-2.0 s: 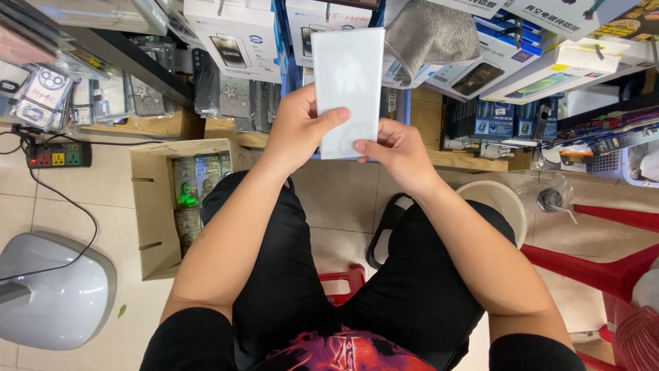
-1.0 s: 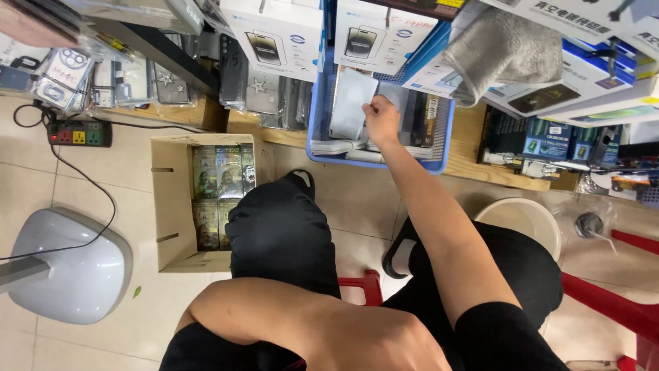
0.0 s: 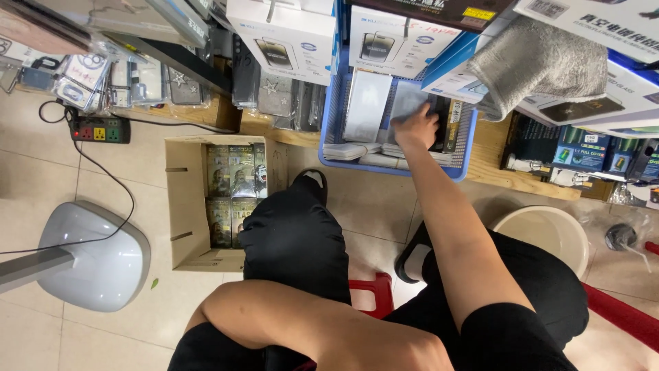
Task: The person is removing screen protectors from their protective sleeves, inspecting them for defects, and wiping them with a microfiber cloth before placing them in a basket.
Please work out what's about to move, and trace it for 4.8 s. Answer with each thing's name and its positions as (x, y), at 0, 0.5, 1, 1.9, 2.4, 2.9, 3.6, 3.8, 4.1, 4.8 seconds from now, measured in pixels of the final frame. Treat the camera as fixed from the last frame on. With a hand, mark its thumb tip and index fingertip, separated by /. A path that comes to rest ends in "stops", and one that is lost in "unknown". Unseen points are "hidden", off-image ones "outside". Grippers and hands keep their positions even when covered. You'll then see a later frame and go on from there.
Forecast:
white protective sleeve: (408, 107) (410, 103) (388, 169) (516, 153) (478, 165) (425, 206) (425, 196) (413, 189) (422, 201) (450, 252)
black glass screen protector: hidden hidden hidden hidden hidden hidden (447, 112) (430, 102) (439, 118) (493, 169)
left hand: outside outside outside (386, 203)/(383, 201) (407, 130)/(407, 146) (420, 161)/(482, 167) (400, 157)/(468, 175) (395, 151)/(458, 157) (402, 160)/(471, 166) (463, 233)/(503, 206)
right hand: (392, 120)/(426, 105) (415, 101)/(418, 105) (390, 155)/(400, 153) (531, 154)/(521, 153) (497, 164)/(487, 164) (414, 211)/(409, 222) (407, 241)/(397, 238) (398, 237)/(388, 233) (398, 243)/(387, 237) (564, 205)/(490, 131)

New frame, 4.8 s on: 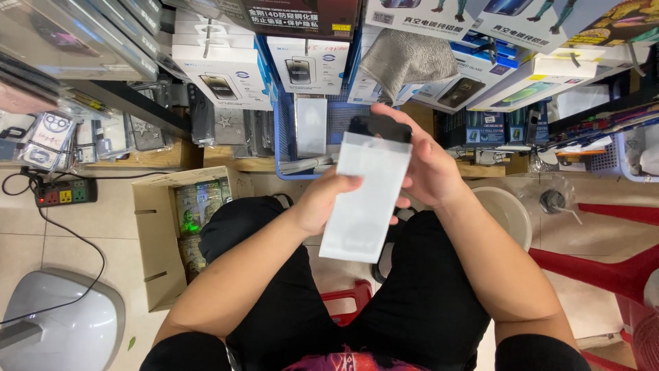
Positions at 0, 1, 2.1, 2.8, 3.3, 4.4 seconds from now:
white protective sleeve: (364, 198) (385, 236) (316, 197) (329, 117) (285, 93) (290, 99)
black glass screen protector: (378, 132) (454, 131) (347, 184) (340, 179) (309, 156) (314, 159)
left hand: (367, 179)/(395, 158) (391, 216)/(429, 212) (318, 127)/(374, 141) (307, 127)/(354, 125) (262, 110)/(332, 109) (269, 113)/(336, 111)
right hand: (424, 143)/(375, 110) (530, 74)/(476, 66) (392, 159)/(376, 107) (355, 203)/(337, 146) (333, 270)/(302, 222) (322, 269)/(292, 219)

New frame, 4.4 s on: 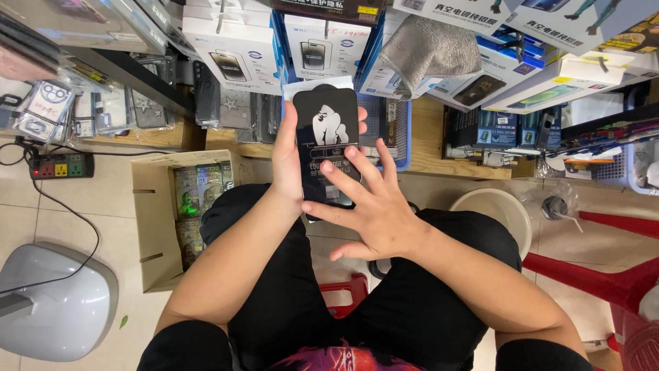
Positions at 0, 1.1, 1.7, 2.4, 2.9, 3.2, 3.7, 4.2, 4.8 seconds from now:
white protective sleeve: (309, 86) (346, 127) (305, 106) (344, 134) (355, 145) (351, 148) (328, 235) (334, 188) (291, 170)
black glass screen protector: (329, 150) (363, 189) (336, 157) (360, 186) (369, 191) (370, 192) (357, 175) (365, 174) (304, 122)
left hand: (286, 99)/(355, 102) (345, 138)/(393, 145) (299, 109)/(364, 119) (343, 142)/(371, 134) (355, 152)/(378, 137) (351, 156)/(389, 142) (322, 136)/(385, 137) (338, 125)/(382, 133) (262, 87)/(307, 77)
right hand: (331, 265)/(303, 211) (405, 180)/(388, 120) (340, 258)/(305, 217) (367, 223)/(342, 168) (379, 205)/(368, 142) (383, 195)/(379, 132) (398, 173)/(400, 111) (395, 177)/(394, 106) (375, 234)/(348, 169)

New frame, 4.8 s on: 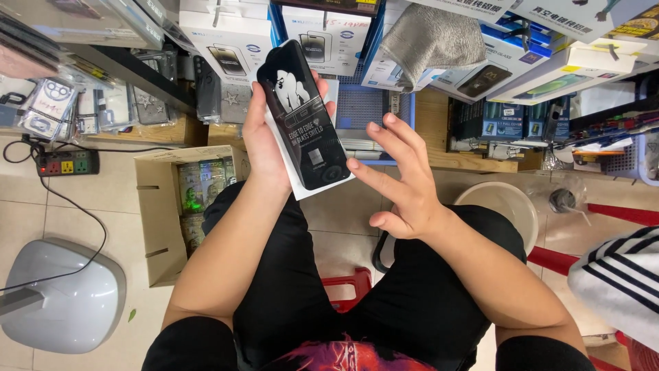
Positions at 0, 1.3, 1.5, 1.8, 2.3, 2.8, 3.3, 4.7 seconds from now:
white protective sleeve: (290, 165) (321, 192) (324, 189) (323, 190) (312, 175) (344, 160) (360, 170) (346, 155)
black glass screen protector: (303, 116) (299, 126) (298, 126) (304, 126) (329, 137) (367, 168) (378, 170) (423, 150)
left hand: (260, 81)/(306, 70) (241, 95)/(274, 57) (240, 95)/(273, 58) (245, 95)/(278, 64) (282, 97)/(304, 69) (354, 154)/(373, 100) (399, 197)/(395, 118) (348, 132)/(366, 100)
right hand: (374, 230)/(347, 165) (374, 229)/(348, 175) (379, 226)/(355, 168) (374, 233)/(351, 174) (364, 256)/(332, 203) (386, 219)/(352, 171) (409, 195)/(384, 135) (484, 114)/(424, 126)

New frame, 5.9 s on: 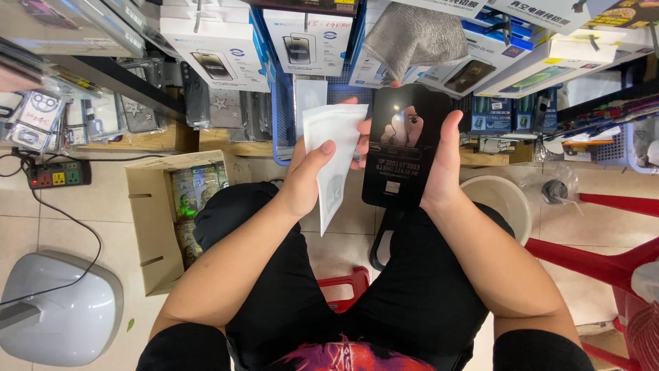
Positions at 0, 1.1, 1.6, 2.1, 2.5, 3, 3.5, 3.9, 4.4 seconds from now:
white protective sleeve: (335, 161) (341, 145) (342, 154) (348, 163) (356, 167) (356, 159) (350, 157) (349, 164) (350, 188)
black glass screen protector: (406, 147) (411, 145) (410, 142) (412, 152) (408, 154) (436, 134) (429, 119) (411, 127) (371, 134)
left hand: (334, 140)/(358, 101) (337, 125)/(352, 119) (336, 124)/(340, 117) (352, 138)/(353, 131) (363, 149)/(362, 138) (358, 144)/(361, 143) (359, 149)/(361, 150) (361, 153)/(368, 150) (364, 152)/(351, 167)
right hand: (458, 109)/(389, 97) (481, 101)/(372, 113) (472, 89)/(392, 101) (459, 138)/(429, 74) (448, 130)/(428, 74) (503, 108)/(455, 66) (492, 97)/(472, 78) (455, 98)/(467, 85) (393, 133)/(391, 100)

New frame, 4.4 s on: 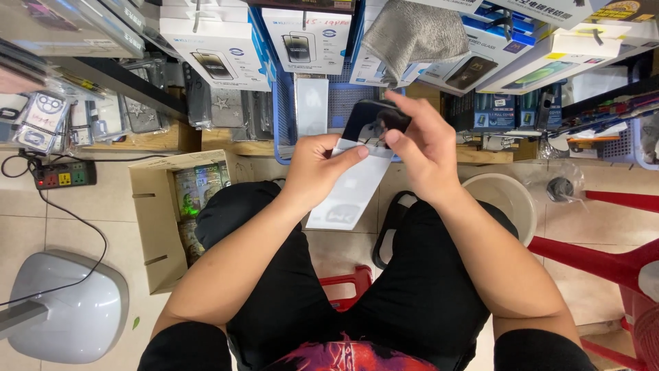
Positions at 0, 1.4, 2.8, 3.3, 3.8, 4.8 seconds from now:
white protective sleeve: (350, 185) (359, 181) (374, 165) (353, 182) (297, 132) (327, 121)
left hand: (364, 149)/(352, 165) (370, 157)/(367, 148) (364, 148)/(347, 163) (362, 138)/(347, 160) (255, 75)/(263, 107) (246, 75)/(266, 74)
right hand: (392, 130)/(391, 97) (370, 148)/(368, 133) (398, 125)/(389, 146) (382, 131)/(375, 148) (324, 180)/(323, 204) (352, 133)/(353, 134)

